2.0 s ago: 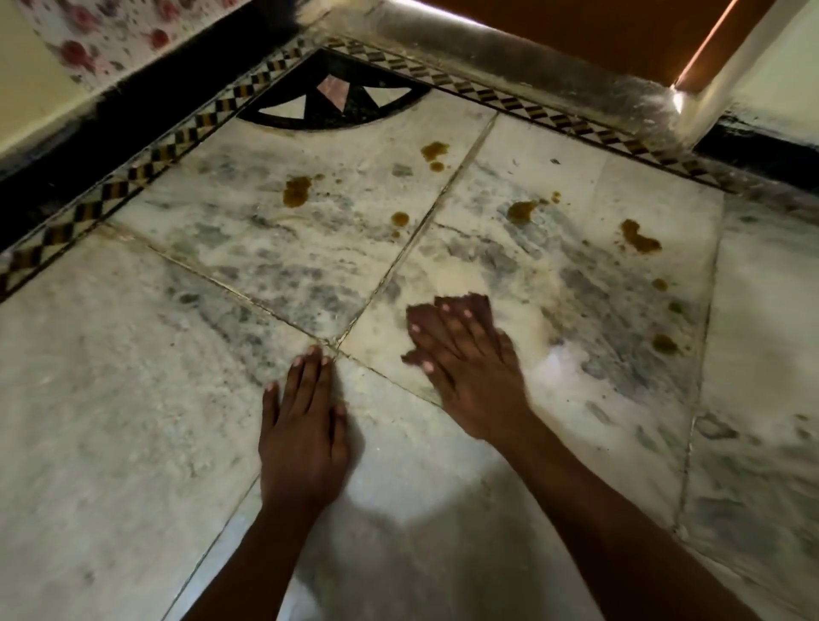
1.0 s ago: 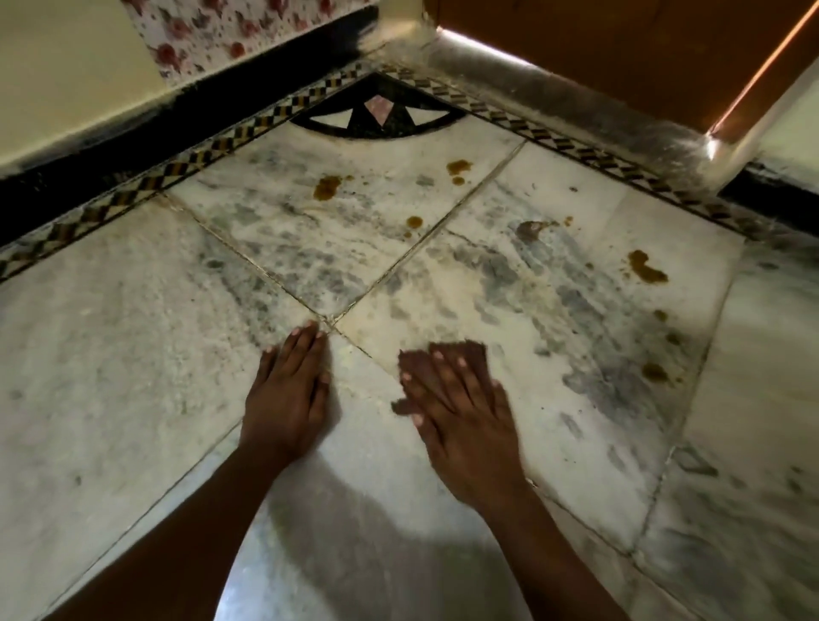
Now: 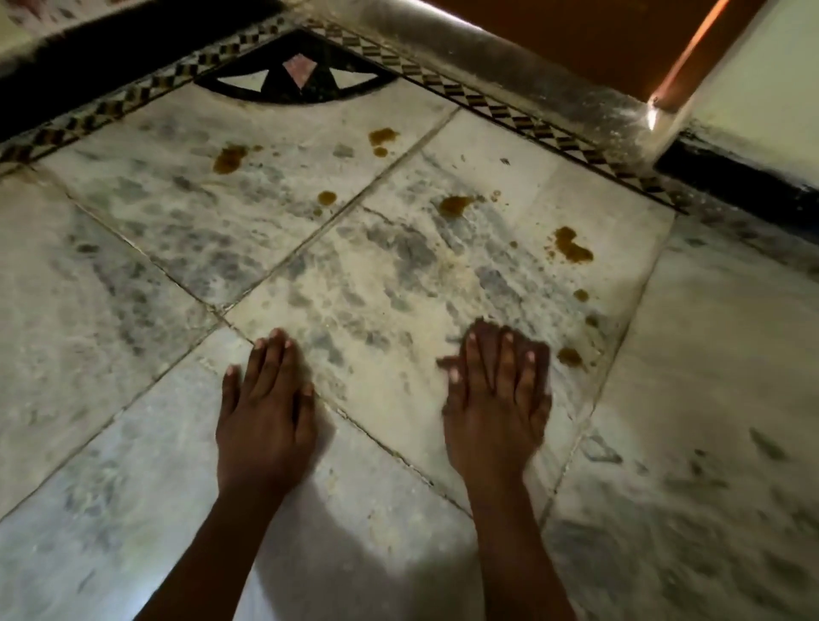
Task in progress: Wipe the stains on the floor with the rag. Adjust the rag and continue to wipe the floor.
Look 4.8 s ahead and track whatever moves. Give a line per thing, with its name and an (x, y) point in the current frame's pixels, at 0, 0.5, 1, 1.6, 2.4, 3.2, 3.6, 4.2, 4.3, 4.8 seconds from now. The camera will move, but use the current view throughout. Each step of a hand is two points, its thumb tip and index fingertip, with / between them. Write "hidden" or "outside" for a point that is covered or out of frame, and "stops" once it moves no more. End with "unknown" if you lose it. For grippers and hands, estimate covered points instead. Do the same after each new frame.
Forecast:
maroon rag: (499, 360) (533, 395) (538, 389) (509, 425) (686, 465) (650, 530) (593, 447) (637, 502) (653, 507) (760, 490)
left hand: (303, 385)/(288, 339) (315, 405)/(296, 358) (311, 402)/(294, 357) (394, 468)/(384, 409) (416, 476)/(388, 416) (419, 480)/(389, 417) (431, 483)/(397, 416) (574, 438)/(571, 393) (593, 424)/(606, 404) (733, 473)/(701, 412)
right hand: (467, 368)/(488, 332) (493, 411)/(506, 366) (500, 406)/(514, 365) (467, 458)/(472, 410) (642, 471)/(651, 421) (624, 565)/(625, 495) (581, 447)/(557, 419) (711, 471)/(633, 425) (738, 489)/(667, 433) outside

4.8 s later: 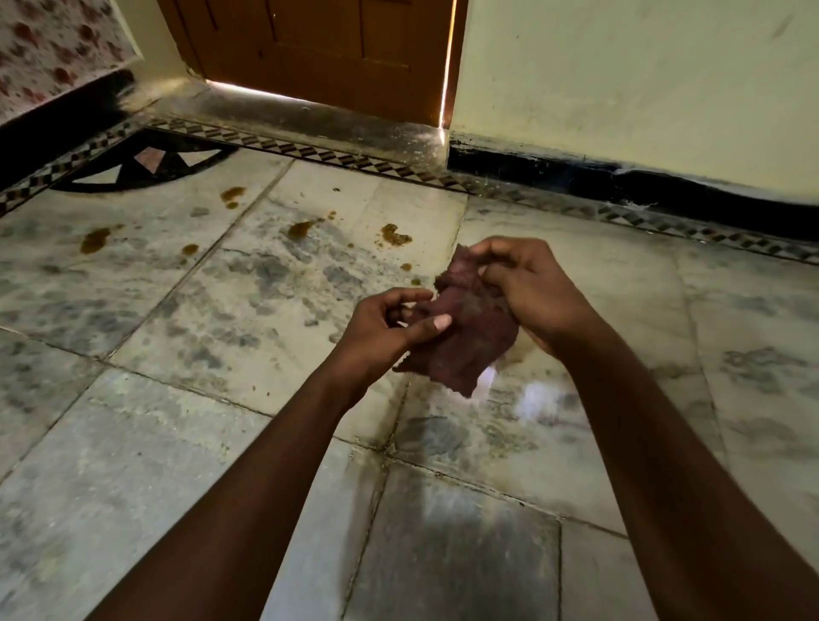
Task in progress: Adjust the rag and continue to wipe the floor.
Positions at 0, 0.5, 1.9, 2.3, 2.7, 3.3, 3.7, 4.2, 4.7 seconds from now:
maroon rag: (463, 327) (443, 434) (440, 385) (392, 354) (346, 316) (394, 311) (298, 316) (261, 313) (219, 282)
left hand: (443, 321)/(432, 297) (432, 448)/(418, 433) (367, 381)/(360, 358) (279, 340)/(252, 323) (274, 340)/(255, 321) (257, 337)/(239, 318) (123, 329)/(95, 321) (108, 334)/(77, 324) (108, 336)/(79, 324)
right hand: (485, 272)/(460, 269) (467, 425)/(443, 428) (428, 401)/(442, 366) (383, 386)/(381, 354) (327, 346)/(330, 315) (378, 337)/(387, 302) (278, 352)/(284, 316) (247, 347)/(254, 309) (210, 303)/(220, 272)

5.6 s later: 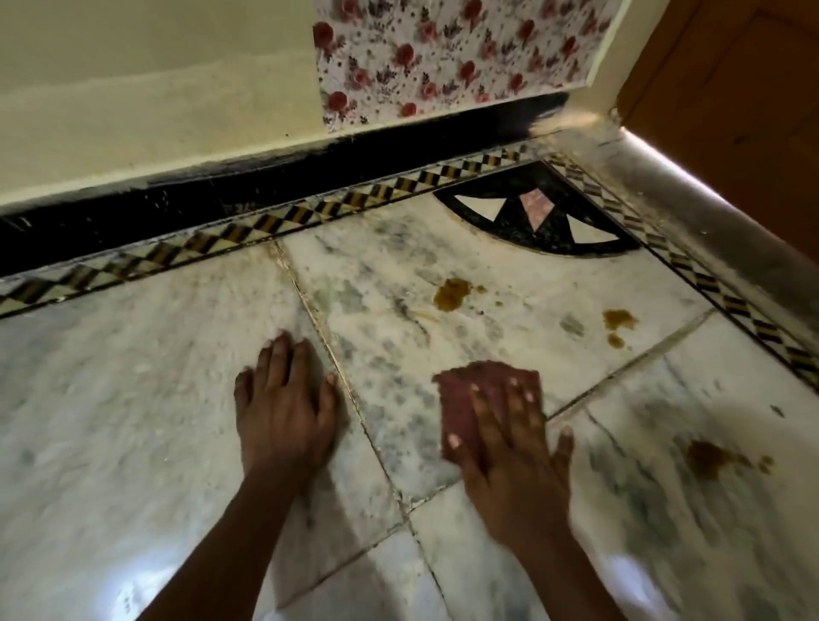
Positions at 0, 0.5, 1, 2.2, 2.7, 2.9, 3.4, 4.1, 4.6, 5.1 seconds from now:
maroon rag: (490, 410) (455, 295) (437, 252) (399, 217) (424, 232) (436, 301) (511, 303) (618, 553) outside outside
left hand: (326, 376)/(297, 345) (326, 372)/(301, 337) (325, 373)/(300, 337) (323, 375)/(298, 339) (323, 370)/(295, 338) (326, 370)/(299, 337) (329, 369)/(306, 332) (444, 527)/(431, 456) outside/(583, 583) outside/(621, 543)
right hand: (463, 435)/(483, 386) (435, 314)/(451, 280) (418, 264)/(431, 241) (368, 224)/(387, 202) (396, 245)/(408, 223) (432, 327)/(429, 289) (500, 320)/(501, 292) (676, 516)/(598, 509) outside outside/(728, 593)

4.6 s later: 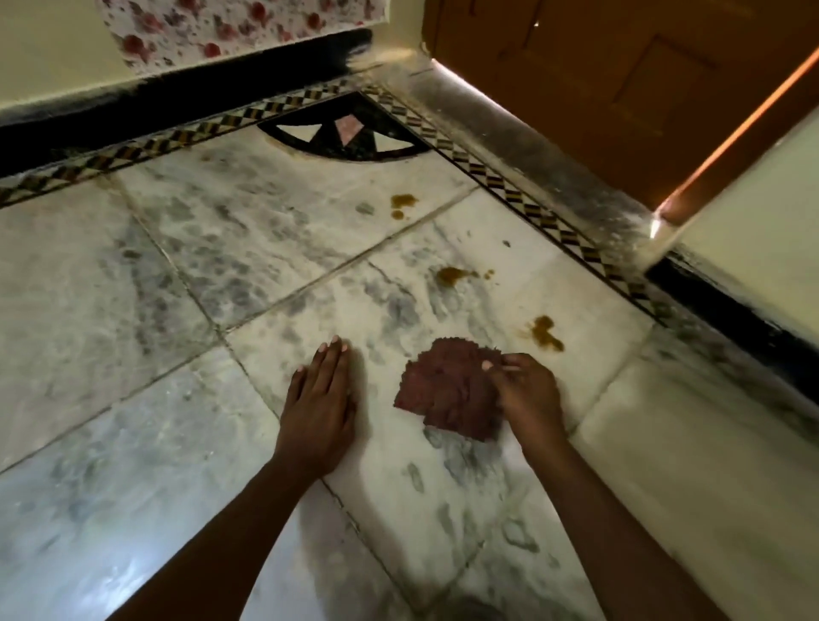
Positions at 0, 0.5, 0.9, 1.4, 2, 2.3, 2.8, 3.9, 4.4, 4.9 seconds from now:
maroon rag: (450, 387) (452, 376) (530, 350) (548, 326) (510, 338) (587, 334) (631, 370) (717, 487) (669, 488) (594, 436)
left hand: (349, 395)/(342, 350) (384, 371)/(375, 328) (389, 362)/(371, 323) stops
right hand: (479, 361)/(486, 360) (429, 384)/(443, 344) (504, 350)/(519, 329) (520, 320)/(533, 301) (488, 347)/(490, 320) (558, 319)/(577, 301) (611, 363)/(616, 348) (692, 466)/(720, 451) (645, 479)/(666, 455) (569, 447)/(566, 418)

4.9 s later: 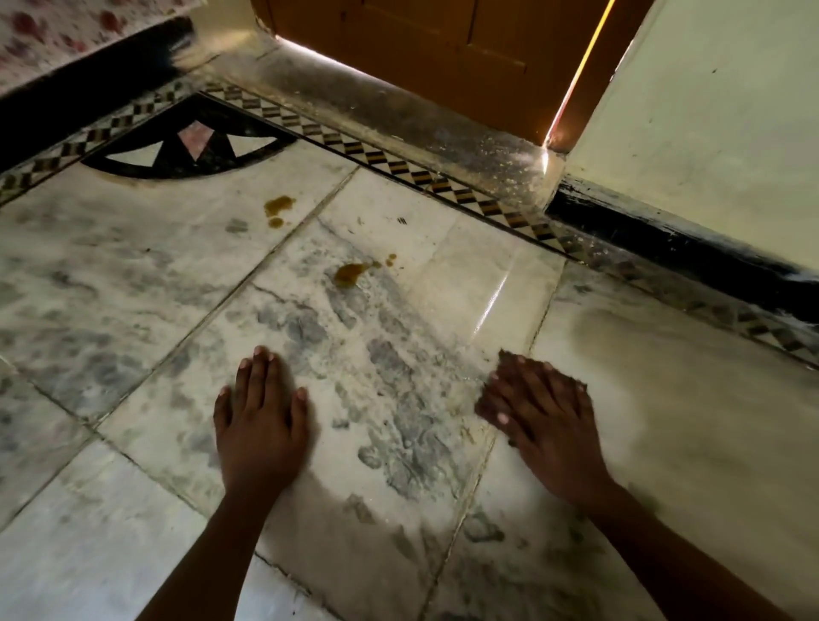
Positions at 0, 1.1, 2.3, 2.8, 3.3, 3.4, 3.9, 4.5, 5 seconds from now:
maroon rag: (529, 396) (412, 326) (394, 221) (418, 228) (402, 223) (351, 215) (313, 201) (261, 209) (239, 215)
left hand: (297, 390)/(269, 356) (235, 308)/(206, 281) (232, 311)/(210, 293) (231, 312)/(210, 295) (233, 313)/(212, 294) (232, 312)/(212, 294) (228, 311)/(209, 292) stops
right hand: (507, 416)/(500, 384) (396, 342)/(395, 307) (361, 216)/(379, 197) (382, 229)/(396, 214) (374, 222)/(399, 203) (327, 223)/(345, 200) (293, 210)/(302, 190) (244, 222)/(246, 204) (218, 233)/(214, 216)

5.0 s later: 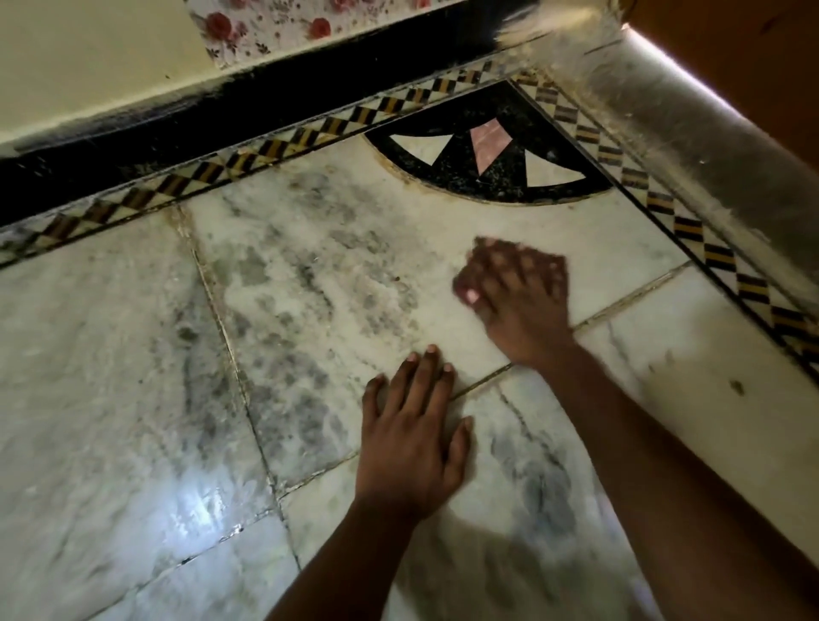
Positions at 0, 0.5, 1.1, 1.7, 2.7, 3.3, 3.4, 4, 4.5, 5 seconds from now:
maroon rag: (511, 277) (494, 284) (540, 341) (531, 326) (552, 244) (498, 158) (434, 161) (393, 163) (464, 173) (504, 194)
left hand: (461, 418)/(442, 366) (459, 419)/(441, 366) (464, 418)/(441, 365) (394, 324)/(393, 277) (391, 320)/(389, 269) stops
right hand: (477, 292)/(477, 260) (464, 301)/(462, 271) (509, 362)/(505, 330) (486, 337)/(488, 295) (515, 249)/(536, 221) (461, 151)/(496, 128) (405, 170)/(422, 130) (364, 174)/(368, 143) (432, 176)/(438, 145) (474, 198)/(480, 166)

